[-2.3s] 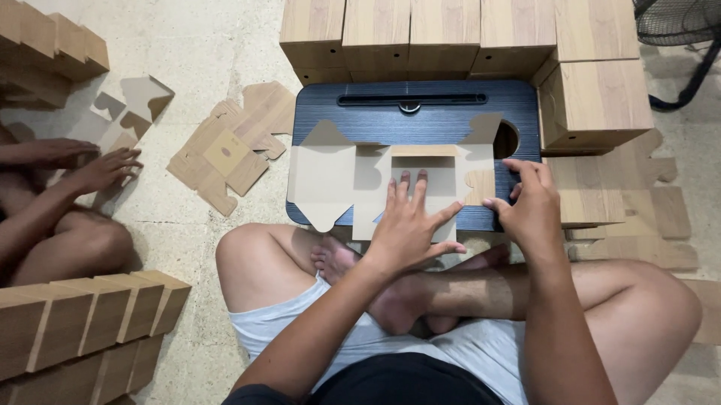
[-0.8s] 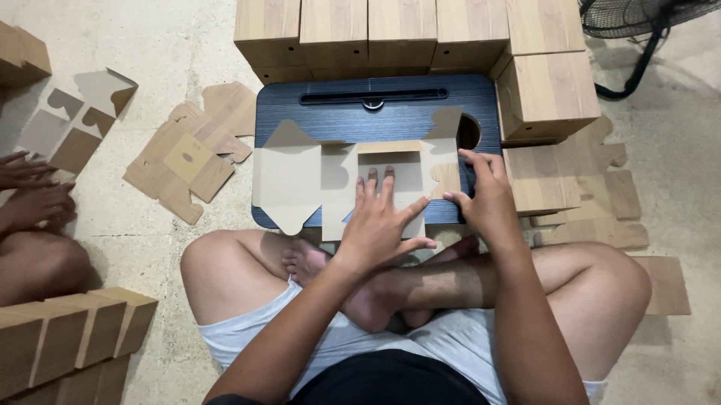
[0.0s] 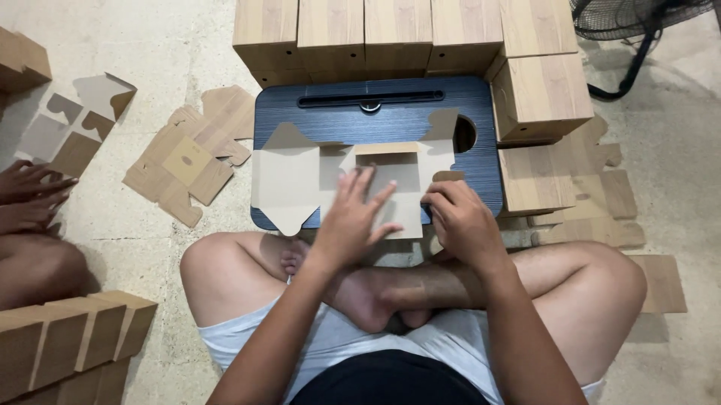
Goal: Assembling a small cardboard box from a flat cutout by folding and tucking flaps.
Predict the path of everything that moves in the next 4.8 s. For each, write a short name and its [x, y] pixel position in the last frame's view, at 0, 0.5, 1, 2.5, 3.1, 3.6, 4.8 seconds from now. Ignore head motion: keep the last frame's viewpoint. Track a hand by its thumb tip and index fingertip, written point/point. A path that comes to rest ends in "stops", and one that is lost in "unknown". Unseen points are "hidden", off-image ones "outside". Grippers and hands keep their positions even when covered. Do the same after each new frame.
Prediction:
left hand: [404, 225]/[398, 183] [372, 246]/[358, 186] [370, 202]/[359, 186] [341, 263]/[334, 199] [346, 201]/[335, 184] [345, 208]/[331, 179] [302, 234]/[301, 199]
right hand: [432, 209]/[424, 202] [431, 238]/[414, 201] [395, 204]/[427, 177] [415, 202]/[420, 194] [374, 241]/[361, 208] [373, 230]/[365, 211] [360, 236]/[358, 209]

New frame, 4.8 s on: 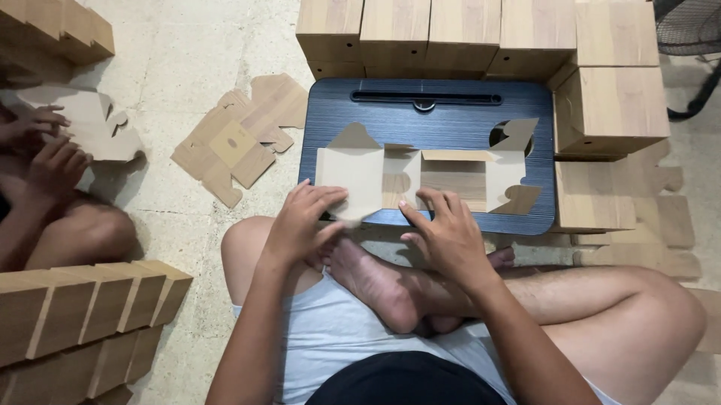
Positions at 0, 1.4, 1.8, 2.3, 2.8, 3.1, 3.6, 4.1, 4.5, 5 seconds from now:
wood-grain foldable cardboard box: [446, 179] [445, 178] [445, 178] [446, 177] [448, 178] [455, 179] [463, 181] [445, 183] [446, 183] [459, 183]
left hand: [344, 226]/[348, 192] [347, 201]/[333, 192] [336, 200]/[333, 192] [334, 201]/[332, 188] [345, 188]/[348, 179] [438, 210]/[433, 169] [448, 199]/[455, 186] outside/[611, 394] outside/[597, 337] [439, 211]/[449, 185]
right hand: [403, 235]/[403, 207] [372, 253]/[368, 200] [384, 246]/[376, 210] [411, 233]/[402, 203] [482, 236]/[475, 217] [536, 214]/[538, 192] [528, 206]/[534, 195] [524, 205]/[534, 190] [519, 203]/[529, 187] [519, 212]/[526, 195]

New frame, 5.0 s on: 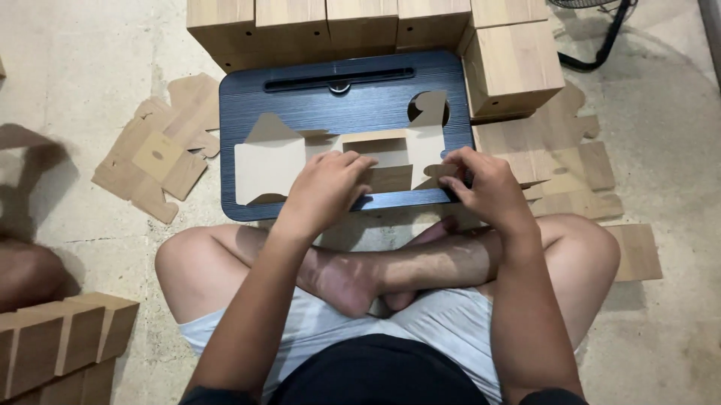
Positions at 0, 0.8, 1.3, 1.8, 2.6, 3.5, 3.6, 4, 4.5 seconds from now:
left hand: [365, 192]/[370, 164] [375, 178]/[377, 174] [378, 177]/[378, 174] [377, 177]/[378, 177] [364, 194]/[364, 190] [337, 186]/[335, 185] [340, 184]/[338, 183] [355, 182]/[354, 180] [363, 186]/[363, 184]
right hand: [443, 180]/[444, 163] [413, 174]/[418, 172] [403, 173]/[409, 172] [402, 172]/[408, 178] [402, 176]/[388, 187] [401, 175]/[389, 181] stops

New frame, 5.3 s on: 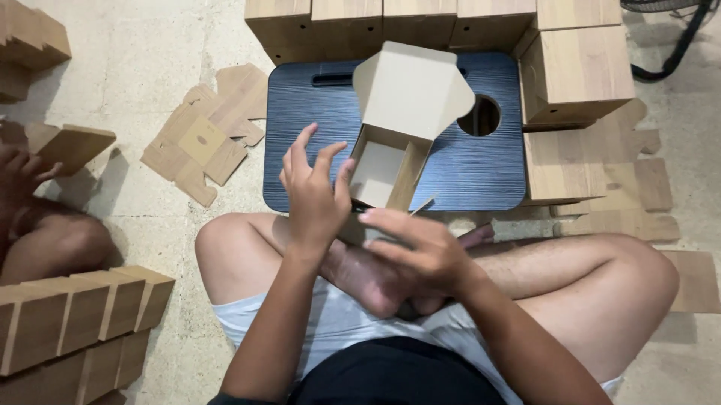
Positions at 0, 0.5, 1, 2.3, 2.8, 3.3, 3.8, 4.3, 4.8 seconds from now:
wood-grain foldable cardboard box: [385, 166] [384, 165] [384, 165] [416, 147] [409, 145] [408, 146] [406, 146] [407, 145] [413, 142]
left hand: [350, 162]/[344, 147] [415, 217]/[396, 174] [407, 209]/[413, 176] [399, 177]/[399, 174] [398, 182]/[398, 181] [387, 174]/[390, 175] [391, 173]/[392, 171] [405, 182]/[405, 171] [413, 188]/[408, 158]
right hand: [377, 258]/[365, 247] [442, 179]/[419, 172] [441, 179]/[418, 174] [427, 177]/[433, 182] [444, 168]/[424, 180] [433, 171]/[424, 182] [434, 170]/[421, 183] [437, 171]/[425, 184] [430, 170]/[420, 179]

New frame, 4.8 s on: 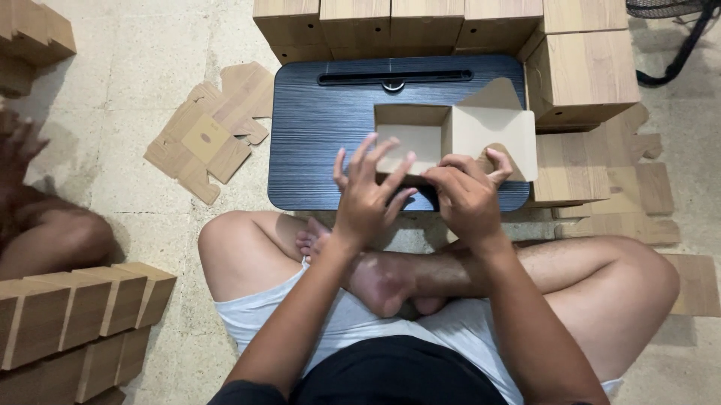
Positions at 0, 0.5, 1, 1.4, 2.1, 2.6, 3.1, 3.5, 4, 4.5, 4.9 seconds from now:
wood-grain foldable cardboard box: [419, 142] [398, 155] [400, 201] [414, 222] [406, 207] [428, 207] [419, 226] [419, 224] [413, 213] [420, 213] [408, 219]
left hand: [418, 188]/[414, 158] [414, 187]/[352, 145] [389, 254]/[377, 135] [402, 277]/[409, 162] [367, 167]/[384, 162] [429, 296]/[419, 172] [421, 276]/[412, 180] [424, 273]/[410, 177] [421, 271]/[394, 160] [430, 272]/[404, 161] [397, 227]/[374, 150]
right hand: [435, 169]/[425, 178] [435, 175]/[446, 170] [449, 227]/[449, 197] [453, 248]/[443, 227] [430, 302]/[425, 178] [440, 198]/[436, 149] [452, 219]/[430, 166] [446, 223]/[428, 161] [440, 225]/[424, 218] [441, 212]/[432, 215] [473, 231]/[450, 148]

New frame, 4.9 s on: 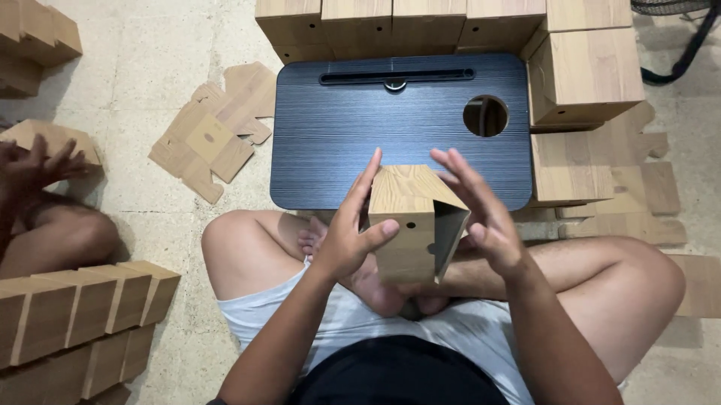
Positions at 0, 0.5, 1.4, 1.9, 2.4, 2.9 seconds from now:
wood-grain foldable cardboard box: [410, 219] [409, 219] [419, 219] [423, 219] [423, 204] [598, 174]
left hand: [399, 227]/[377, 150] [401, 229]/[365, 152] [396, 221]/[381, 158] [405, 224]/[386, 156] [420, 246]/[380, 159] [473, 219]/[460, 150]
right hand: [476, 232]/[454, 148] [437, 226]/[435, 159] [445, 217]/[442, 158] [480, 218]/[444, 156] [480, 214]/[449, 151] [558, 223]/[640, 167]

